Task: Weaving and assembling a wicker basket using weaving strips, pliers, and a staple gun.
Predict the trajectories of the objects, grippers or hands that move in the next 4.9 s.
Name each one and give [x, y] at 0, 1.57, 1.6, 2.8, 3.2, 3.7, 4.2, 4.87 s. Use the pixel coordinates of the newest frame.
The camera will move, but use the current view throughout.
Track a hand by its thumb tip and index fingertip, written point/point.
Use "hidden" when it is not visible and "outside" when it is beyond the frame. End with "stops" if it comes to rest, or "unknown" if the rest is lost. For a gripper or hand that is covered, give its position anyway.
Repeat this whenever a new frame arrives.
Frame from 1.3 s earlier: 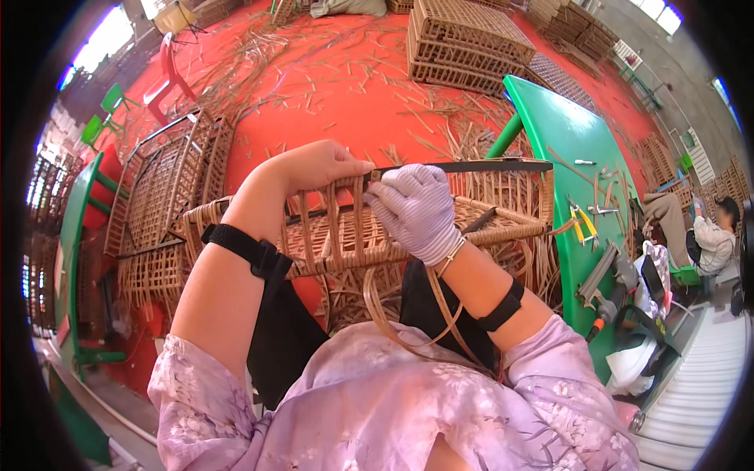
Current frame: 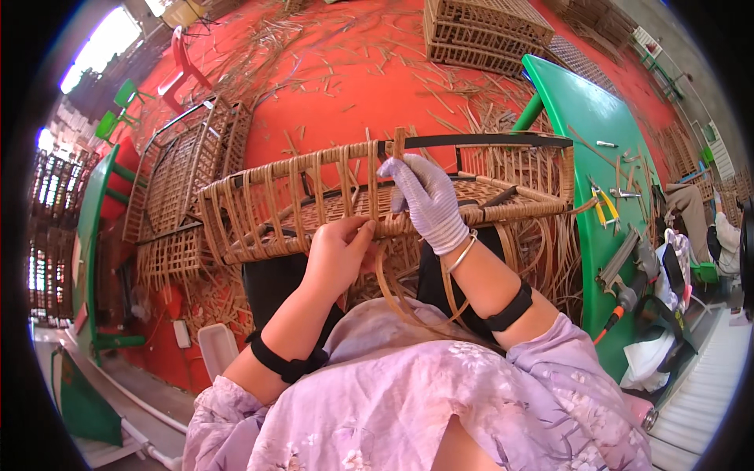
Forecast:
tan weaving strip: [398, 147] [408, 132] [408, 124] [396, 176] [384, 170] [374, 179] [376, 179] [395, 156]
left hand: [375, 227]/[375, 225] [371, 147]/[366, 152] [371, 147]/[365, 153] [384, 153]/[382, 139] [384, 154]/[383, 150] [390, 146]/[388, 155] [388, 137]/[374, 157] [383, 143]/[377, 155]
right hand: [396, 163]/[383, 174] [399, 151]/[399, 169] [401, 138]/[401, 157] [383, 140]/[397, 142] [382, 134]/[386, 124] [385, 186]/[379, 169] [390, 174]/[389, 167] [380, 125]/[401, 131]

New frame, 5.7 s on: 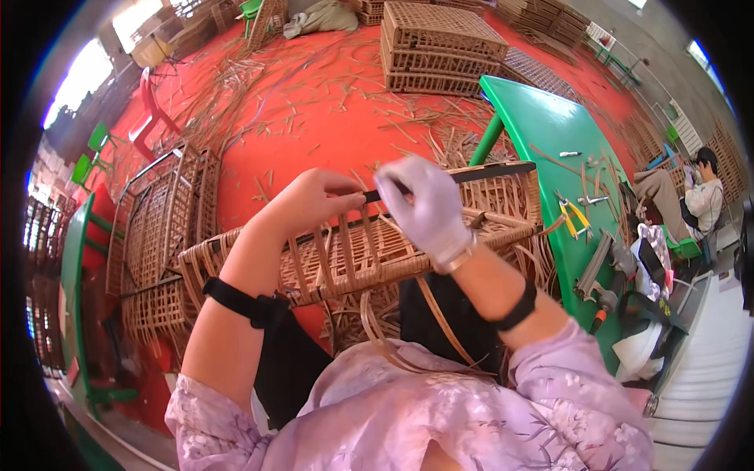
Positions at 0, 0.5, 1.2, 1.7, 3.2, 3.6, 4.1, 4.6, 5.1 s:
tan weaving strip: [366, 218] [368, 218] [361, 180] [365, 220] [400, 183] [352, 138] [339, 160] [364, 209] [368, 213]
left hand: [360, 200]/[359, 193] [361, 201]/[362, 196] [358, 204]/[353, 161] [355, 209]/[351, 183] [349, 224]/[340, 232] [351, 215]/[336, 183] [352, 209]/[344, 187] [358, 208]/[357, 195] [362, 202]/[361, 208]
right hand: [375, 172]/[378, 173] [371, 207]/[371, 211] [359, 193]/[363, 197] [373, 243]/[368, 232] [378, 219]/[379, 214] [350, 151]/[359, 150] [346, 169]/[354, 177] [371, 201]/[374, 188] [379, 256]/[378, 214]

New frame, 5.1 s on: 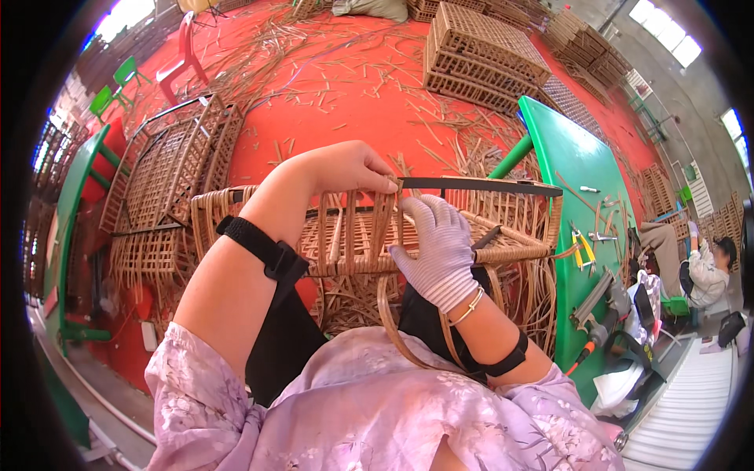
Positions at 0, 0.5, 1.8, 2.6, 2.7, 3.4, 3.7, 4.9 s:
wicker basket with dark metal frame: [375, 228] [373, 229] [376, 231] [403, 230] [396, 231] [396, 228] [401, 229] [409, 234]
tan weaving strip: [397, 200] [405, 215] [403, 181] [391, 205] stops
left hand: [395, 187]/[391, 193] [392, 187]/[392, 190] [395, 172]/[376, 193] [396, 191]/[399, 174] [395, 190]/[397, 175] [395, 189]/[399, 180] [386, 203]/[398, 182] [406, 173]/[387, 178]
right hand: [398, 244]/[409, 203] [394, 211]/[397, 188] [406, 150]/[417, 161] [387, 172]/[395, 181] [393, 146]/[401, 152] [399, 186]/[391, 200] [396, 191]/[390, 210] [608, 249]/[598, 254]

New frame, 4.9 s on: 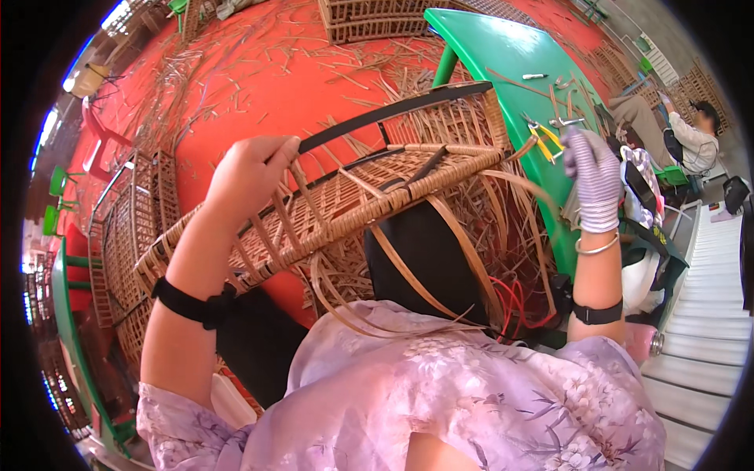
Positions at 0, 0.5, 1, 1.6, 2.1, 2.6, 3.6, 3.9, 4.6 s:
wicker basket with dark metal frame: [330, 200] [349, 191] [305, 209] [310, 208] [298, 210] [305, 207] [298, 206] [296, 209] [338, 185]
tan weaving strip: [299, 180] [288, 179] [308, 176] [318, 168] [320, 165] [325, 164] [317, 169] [307, 166] [290, 170]
gray pneumatic staple gun: hidden [590, 198] [596, 194] [604, 156] [389, 136] [372, 134] [392, 144] [550, 150] [583, 206]
left hand: [295, 143]/[285, 156] [287, 137]/[273, 167] [304, 133]/[293, 167] [315, 130]/[306, 164] [314, 125]/[310, 160] [316, 126]/[313, 157] [309, 125]/[309, 161] [286, 112]/[304, 136] [268, 114]/[282, 143]
right hand: [572, 133]/[563, 142] [607, 208]/[606, 231] [606, 184]/[589, 197] [608, 152]/[597, 149] [406, 198]/[416, 168] [386, 187]/[399, 164] [402, 198]/[421, 187] [551, 166]/[546, 158] [606, 198]/[596, 204]

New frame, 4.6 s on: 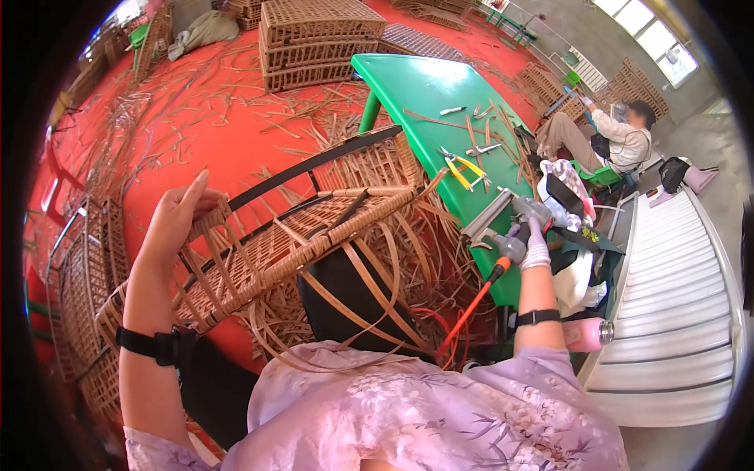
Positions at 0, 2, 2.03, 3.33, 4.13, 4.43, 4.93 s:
wicker basket with dark metal frame: [269, 235] [232, 261] [231, 262] [228, 265] [241, 261] [242, 259] [238, 263]
yellow-handled pliers: [462, 170] [284, 193] [282, 195] [351, 138] [469, 175] stops
left hand: [205, 171]/[218, 198] [206, 169]/[225, 193] [205, 169]/[225, 193] [211, 168]/[225, 187] [224, 174]/[231, 197] [227, 174]/[230, 194] [232, 172]/[235, 195]
right hand: [530, 212]/[521, 220] [320, 204]/[320, 165] [317, 204]/[317, 165] [359, 156]/[368, 115] [455, 112]/[460, 102] [279, 308]/[264, 301] [327, 284]/[314, 275]

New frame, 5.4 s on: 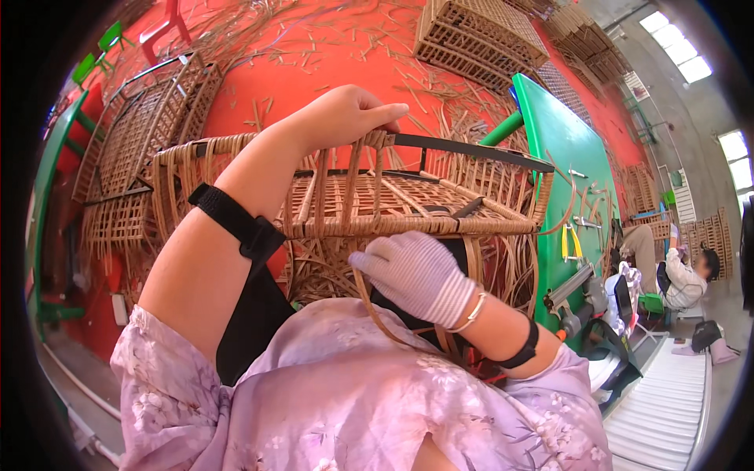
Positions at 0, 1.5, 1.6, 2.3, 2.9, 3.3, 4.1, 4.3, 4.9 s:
wicker basket with dark metal frame: [359, 191] [354, 186] [355, 186] [365, 185] [389, 188] [387, 191] [383, 187] [383, 187] [367, 187]
long tan weaving strip: [371, 309] [436, 154] [403, 154] [384, 90] [385, 163] [387, 169] [390, 169] [390, 174] [404, 168]
left hand: [405, 112]/[386, 129] [405, 93]/[390, 121] [400, 92]/[388, 119] [375, 94]/[368, 111] [379, 141]/[370, 130] [389, 139]/[377, 135] [383, 149]/[372, 136] [374, 174]/[357, 172] [322, 228]/[320, 192]
right hand: [377, 278]/[363, 263] [418, 166]/[415, 152] [415, 149]/[411, 138] [384, 118]/[386, 125] [399, 125]/[399, 117] [393, 172]/[389, 157] [391, 180]/[391, 198] [390, 181]/[389, 198] [398, 185]/[396, 200]

